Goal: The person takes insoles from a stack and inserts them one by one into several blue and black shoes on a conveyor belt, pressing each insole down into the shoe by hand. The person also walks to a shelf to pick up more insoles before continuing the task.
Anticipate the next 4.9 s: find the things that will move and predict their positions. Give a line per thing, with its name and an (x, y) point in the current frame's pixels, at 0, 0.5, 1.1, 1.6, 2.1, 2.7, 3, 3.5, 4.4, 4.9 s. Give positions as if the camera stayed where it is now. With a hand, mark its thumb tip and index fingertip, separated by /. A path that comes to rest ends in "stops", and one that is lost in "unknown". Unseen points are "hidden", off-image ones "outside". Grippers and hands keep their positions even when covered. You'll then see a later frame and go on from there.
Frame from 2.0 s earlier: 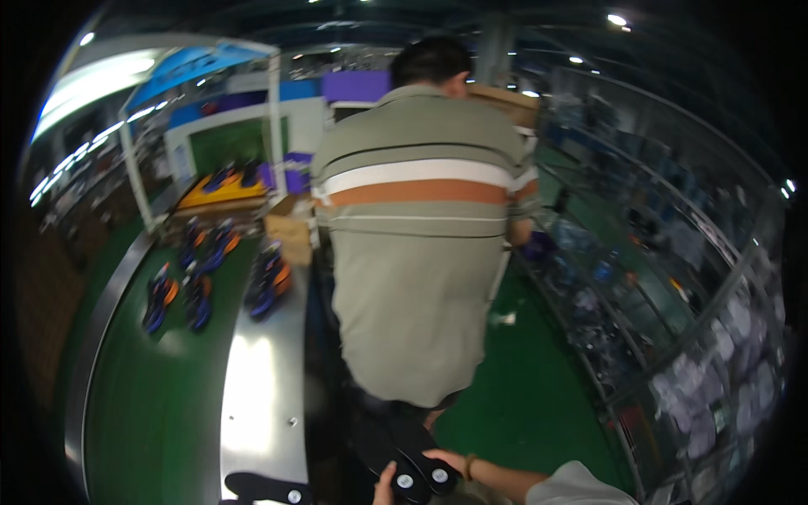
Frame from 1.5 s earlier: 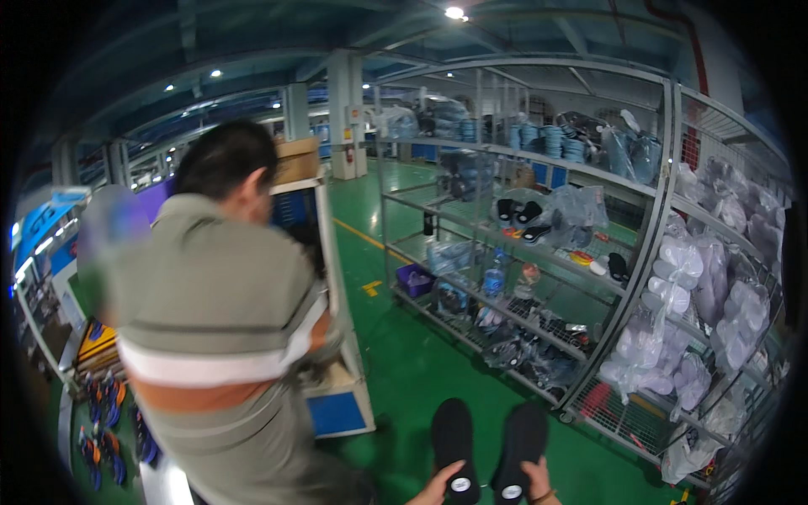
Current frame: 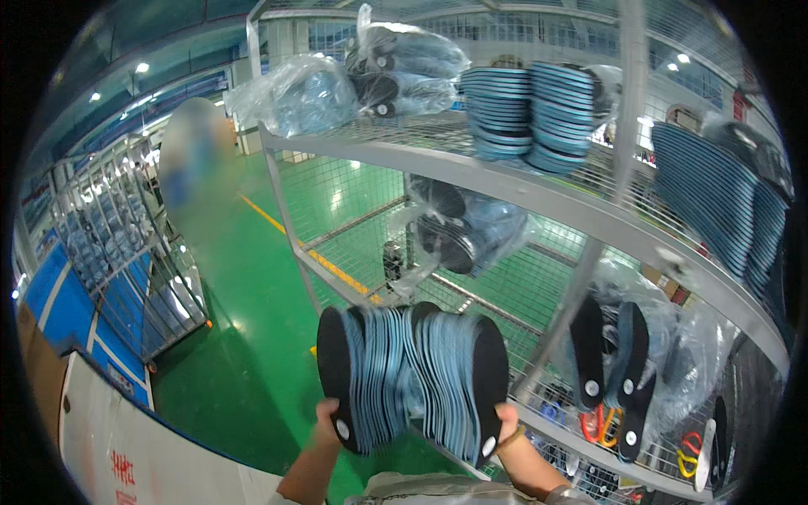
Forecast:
stack of black and blue insoles: (364, 379) (341, 218) (335, 230) (335, 230) (335, 230) (335, 230) (335, 230) hidden hidden hidden
stack of black and blue insoles: (461, 385) (373, 236) (347, 227) (433, 271) (433, 271) (433, 271) (433, 271) hidden hidden hidden
left hand: (338, 397)/(358, 377) (343, 206)/(353, 216) (304, 217)/(299, 213) unknown
right hand: (495, 411)/(470, 381) (375, 227)/(387, 246) (343, 250)/(362, 241) unknown

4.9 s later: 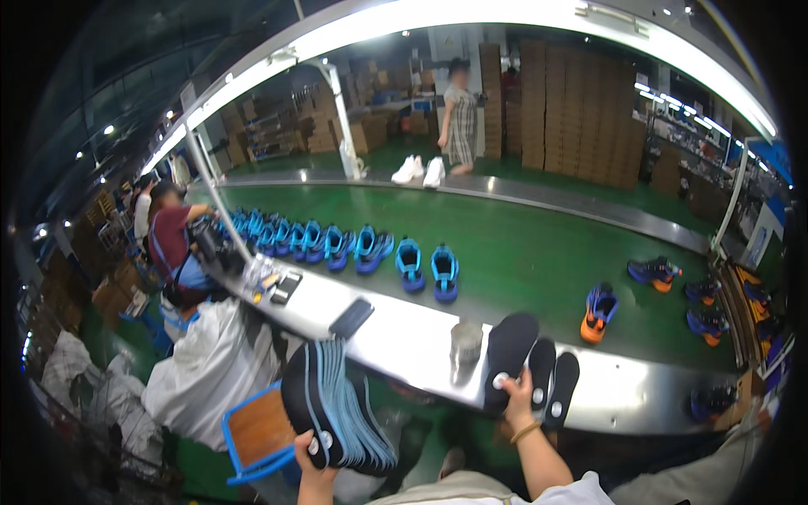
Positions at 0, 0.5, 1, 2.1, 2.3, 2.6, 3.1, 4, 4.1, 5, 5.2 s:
tall stack of black and blue insoles: (335, 407) (372, 291) (477, 326) (479, 329) (481, 327) (495, 332) stops
tall stack of black and blue insoles: (510, 360) (454, 316) (524, 345) (509, 338) (508, 342) (525, 338) stops
thin stack of black insoles: (542, 372) (542, 372) (542, 372) (542, 372) (542, 372) (547, 373) (543, 369) (547, 374) (551, 371) (619, 375) (532, 261)
thin stack of black insoles: (562, 388) (562, 388) (562, 388) (562, 388) (562, 388) (562, 388) (562, 388) (562, 388) (562, 388) (634, 367) (539, 259)
left hand: (306, 432)/(323, 422) (350, 329)/(368, 319) (469, 346)/(463, 330) (471, 328)/(472, 343) (468, 325)/(470, 342) (456, 347)/(451, 359) (460, 349)/(459, 350) (464, 358)/(463, 359) (464, 358)/(464, 360) (444, 331)/(444, 324) (411, 298)/(408, 285)
right hand: (503, 381)/(517, 361) (458, 342)/(469, 328) (519, 384)/(535, 369) (522, 343)/(521, 350) (517, 355)/(521, 363) (542, 380)/(564, 375) (532, 393)/(556, 379) (537, 393)/(566, 377) (546, 387)/(573, 372) (616, 359)/(624, 362) (515, 284)/(525, 272)

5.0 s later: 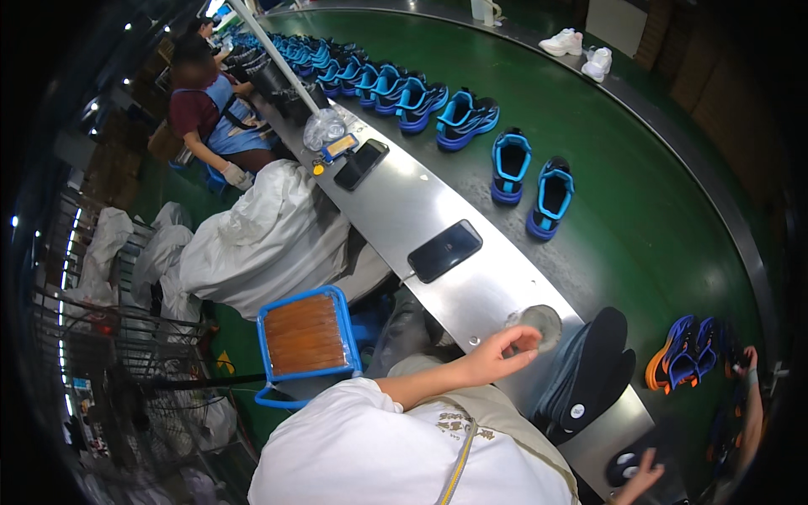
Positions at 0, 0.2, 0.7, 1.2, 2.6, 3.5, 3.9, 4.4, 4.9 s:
thin stack of black insoles: (641, 457) (680, 333) (404, 210) (403, 225) stops
thin stack of black insoles: (654, 465) (688, 342) (410, 219) (408, 233) stops
black and blue sneaker with orange heel: (673, 355) (673, 355) (673, 355) (673, 355) (635, 295) stops
single black insole with blue underside: hidden hidden hidden hidden (663, 307) (649, 306) (644, 305) (637, 310) (644, 315)
left hand: (532, 356)/(538, 337) (512, 315)/(519, 266) (393, 218)/(379, 199) (615, 293)/(607, 281) (661, 262)/(655, 252) (667, 278)/(653, 279) (665, 271)/(650, 275) (659, 268)/(656, 251) (652, 294)/(658, 275)
right hand: (650, 451)/(653, 454) (647, 369)/(665, 348) (576, 313)/(588, 301) (619, 420)/(622, 421) (662, 334)/(661, 336) (639, 324)/(644, 324) (635, 310)/(633, 312) (627, 324)/(628, 321) (630, 328)/(630, 337)

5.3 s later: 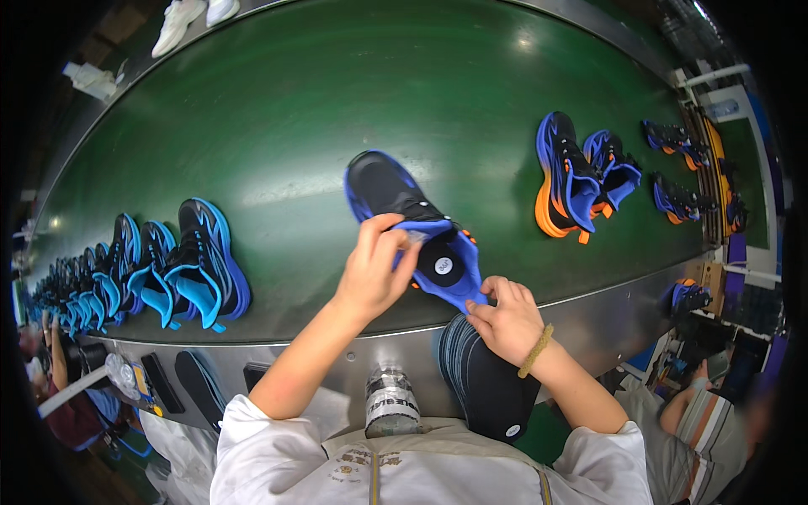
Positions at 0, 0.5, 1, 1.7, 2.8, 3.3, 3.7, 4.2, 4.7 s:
black and blue sneaker with orange heel: (564, 175) (564, 175) (559, 178) (497, 208) (490, 209) (492, 210) (492, 209) (497, 209) (492, 227)
single black insole with blue underside: (437, 258) (437, 232) stops
single black insole with blue underside: hidden (534, 353) (530, 361) (534, 246) (513, 226) (498, 228) (496, 225) (518, 234) (531, 249)
left hand: (415, 245)/(401, 232) (472, 89)/(476, 73) (578, 153)/(571, 121) (512, 174)/(497, 162) (505, 179)/(492, 180) (506, 184)/(493, 180) (507, 185)/(495, 181) (520, 207)/(504, 179) (520, 227)/(512, 214)
right hand: (472, 318)/(470, 305) (531, 370)/(545, 343) (518, 401)/(551, 370) (542, 248)/(546, 252) (526, 245)/(528, 241) (508, 233)/(509, 228) (512, 248)/(513, 239) (526, 281)/(530, 274) (552, 300)/(553, 282)

